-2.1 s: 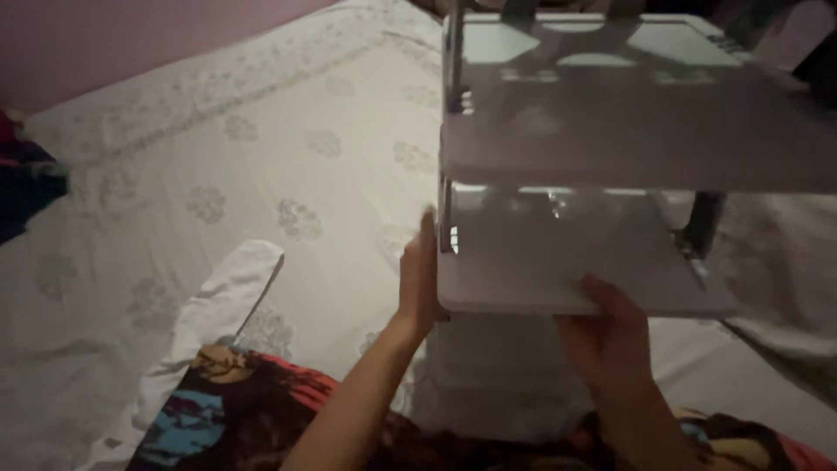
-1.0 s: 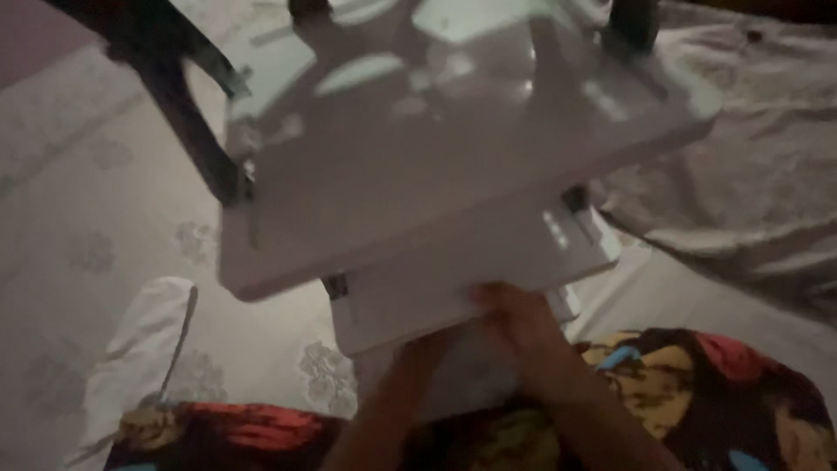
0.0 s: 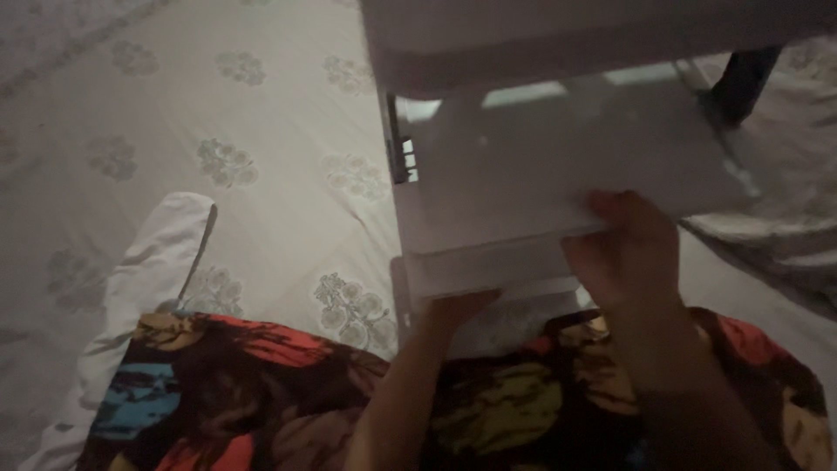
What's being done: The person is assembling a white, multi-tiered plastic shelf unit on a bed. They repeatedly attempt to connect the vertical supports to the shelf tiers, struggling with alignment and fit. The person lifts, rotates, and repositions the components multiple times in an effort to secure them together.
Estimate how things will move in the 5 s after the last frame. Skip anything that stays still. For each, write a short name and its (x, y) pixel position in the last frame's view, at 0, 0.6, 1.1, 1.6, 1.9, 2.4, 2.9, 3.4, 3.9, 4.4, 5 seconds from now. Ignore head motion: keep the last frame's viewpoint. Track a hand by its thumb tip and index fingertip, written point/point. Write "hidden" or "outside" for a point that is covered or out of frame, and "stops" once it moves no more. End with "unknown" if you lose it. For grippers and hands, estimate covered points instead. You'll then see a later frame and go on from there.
white multi-tier plastic shelf unit: (562, 150) (558, 167) (530, 190) (553, 165) (565, 140) (542, 137) (540, 143) (532, 153) (542, 127) (516, 113) (481, 130)
left hand: (501, 282)/(492, 246) (497, 287)/(489, 261) (495, 284)/(486, 261) (491, 296)/(478, 275) (453, 298)/(434, 284) (400, 151)/(366, 109) (415, 153)/(401, 132) (392, 174)/(388, 148) (396, 160)/(388, 115) (378, 134)/(403, 144) (376, 183)/(376, 195)
right hand: (598, 190)/(596, 169) (561, 249)/(577, 227) (547, 243)/(537, 239) (581, 218)/(584, 206) (593, 195)/(599, 183) (579, 205)/(567, 180) (386, 255)/(391, 233) (393, 243)/(392, 227) (401, 246)/(397, 230) (536, 209)/(524, 193) (525, 202)/(526, 198)

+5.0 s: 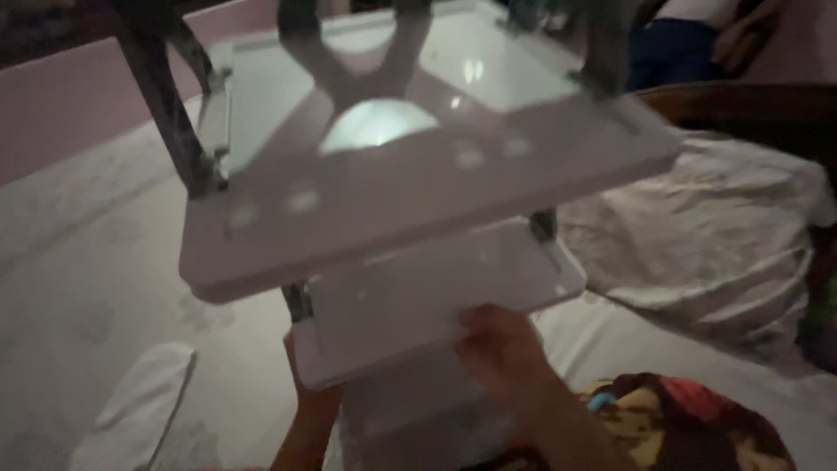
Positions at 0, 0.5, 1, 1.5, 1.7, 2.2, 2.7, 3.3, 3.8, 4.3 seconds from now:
white multi-tier plastic shelf unit: (425, 268) (373, 265) (372, 275) (343, 257) (345, 261) (346, 250) (334, 249) (370, 253) (417, 247) (389, 266)
left hand: (338, 328)/(340, 338) (295, 330)/(256, 302) (413, 350)/(386, 315) (319, 325)/(318, 306) (314, 332)/(308, 310) (442, 330)/(423, 308) (429, 276)/(421, 254) (465, 281)/(463, 242) (470, 293)/(475, 260) (415, 299)/(415, 279)
right hand: (475, 326)/(476, 321) (424, 302)/(413, 295) (417, 301)/(400, 296) (445, 316)/(465, 281) (453, 276)/(471, 228) (466, 284)/(467, 246) (440, 327)/(470, 265) (440, 322)/(480, 262) (421, 321)/(495, 286) (457, 321)/(468, 283)

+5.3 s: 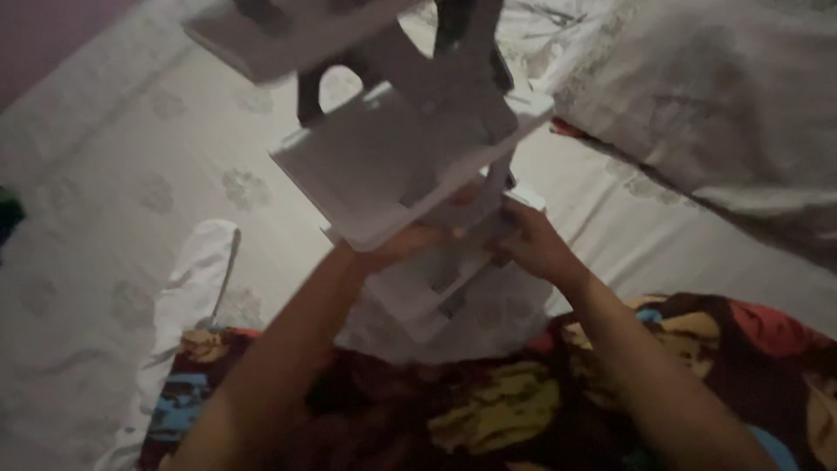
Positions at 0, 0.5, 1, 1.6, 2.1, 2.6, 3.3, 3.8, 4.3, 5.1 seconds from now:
white multi-tier plastic shelf unit: (412, 164) (417, 159) (391, 142) (391, 124) (384, 164) (380, 146) (375, 132) (375, 158) (372, 154) (341, 150)
left hand: (454, 219)/(458, 200) (417, 243)/(422, 227) (409, 263)/(419, 244) (403, 242)/(414, 236) (388, 224)/(408, 229) (388, 234)/(407, 233) (394, 243)/(407, 242) (410, 243)/(393, 249) (429, 315)/(405, 303) (492, 136)/(484, 136)
right hand: (489, 239)/(482, 207) (469, 262)/(461, 252) (459, 244)/(446, 238) (463, 239)/(458, 225) (457, 245)/(450, 240) (458, 251)/(453, 239) (453, 250)/(448, 247) (537, 190)/(527, 186) (524, 176)/(493, 183) (487, 239)/(500, 196)

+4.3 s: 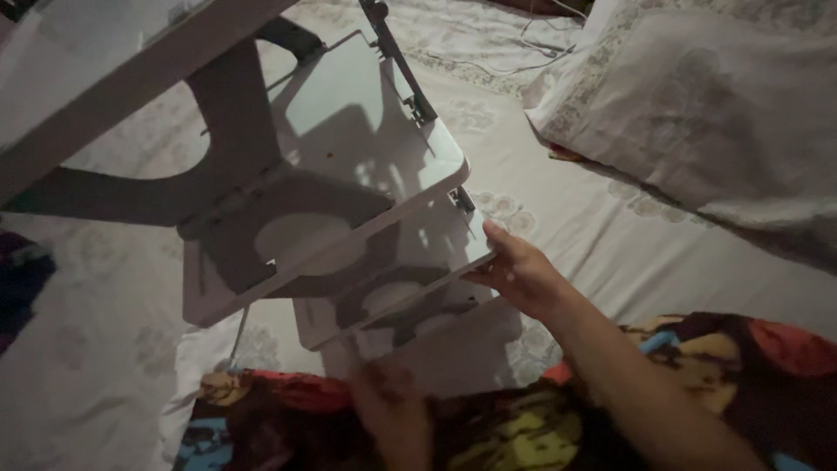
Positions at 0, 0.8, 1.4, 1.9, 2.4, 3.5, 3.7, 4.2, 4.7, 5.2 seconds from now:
white multi-tier plastic shelf unit: (340, 209) (318, 202) (358, 164) (331, 168) (346, 170) (341, 183) (335, 170) (343, 181) (363, 185) (374, 187)
left hand: (413, 363)/(390, 351) (463, 180)/(459, 178) (382, 221)/(393, 224) (402, 250)/(408, 256) (398, 269)/(398, 272) (390, 264)/(392, 259) (398, 262)/(392, 268) (403, 266)/(409, 258) (416, 270)/(415, 254) (415, 267)/(424, 256)
right hand: (494, 222)/(466, 228) (474, 278)/(484, 234) (437, 304)/(442, 281) (440, 176)/(421, 177) (434, 251)/(434, 243) (446, 241)/(438, 241) (445, 242)/(440, 237) (450, 233)/(437, 241) (452, 244)/(430, 247) (456, 245)/(445, 253)

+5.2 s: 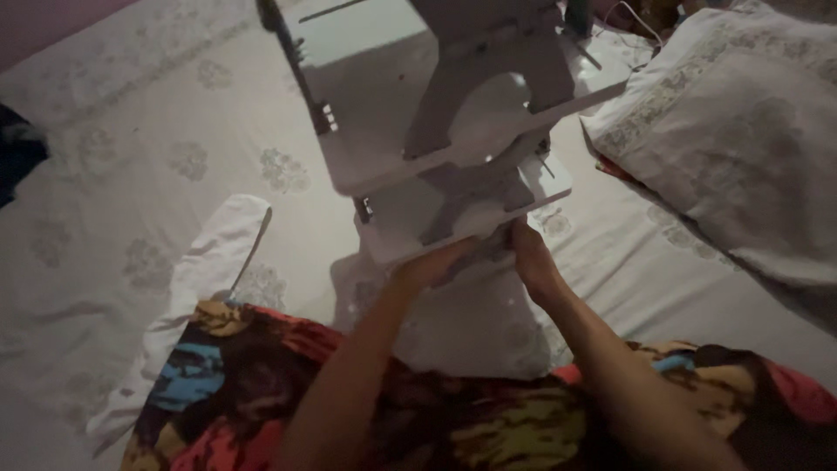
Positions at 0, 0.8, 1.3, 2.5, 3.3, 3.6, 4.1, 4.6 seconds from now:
white multi-tier plastic shelf unit: (451, 150) (451, 142) (448, 138) (447, 141) (450, 141) (451, 135) (438, 126) (452, 130)
left hand: (477, 236)/(479, 230) (482, 240)/(475, 233) (465, 246)/(467, 236) (455, 227)/(471, 233) (452, 233)/(456, 243) (454, 227)/(465, 234) (346, 245)/(367, 227) (337, 180)/(349, 181)
right hand: (518, 225)/(500, 232) (525, 217)/(499, 226) (530, 212)/(501, 213) (520, 216)/(501, 228) (515, 234)/(503, 235) (534, 201)/(504, 214) (581, 152)/(544, 167) (550, 249)/(533, 260)

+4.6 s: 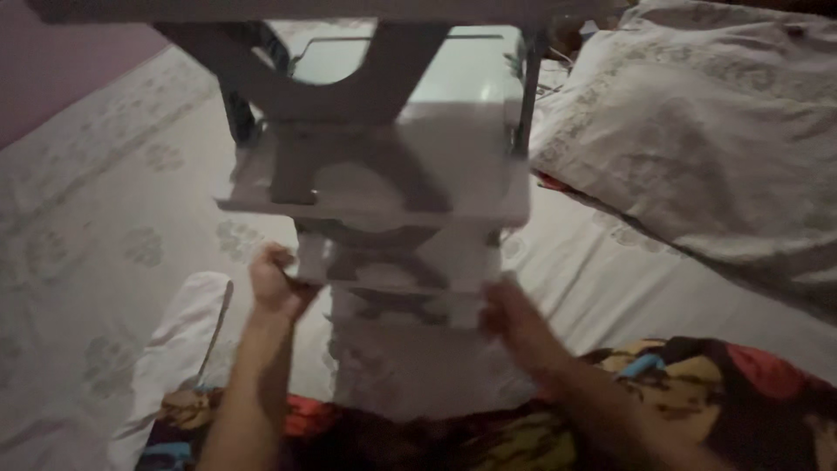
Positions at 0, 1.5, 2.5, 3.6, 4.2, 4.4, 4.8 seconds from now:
white multi-tier plastic shelf unit: (386, 183) (391, 188) (393, 207) (397, 196) (403, 197) (394, 196) (380, 205)
left hand: (282, 246)/(294, 244) (402, 282)/(408, 277) (402, 277)/(412, 281) (403, 272)/(416, 279) (405, 280)/(413, 284) (403, 279)/(414, 284) (412, 286)/(416, 285)
right hand: (497, 281)/(484, 294) (454, 275)/(451, 275) (446, 285)/(447, 295) (449, 286)/(445, 293) (453, 291)/(452, 286) (454, 300)/(452, 283) (443, 304)/(442, 295)

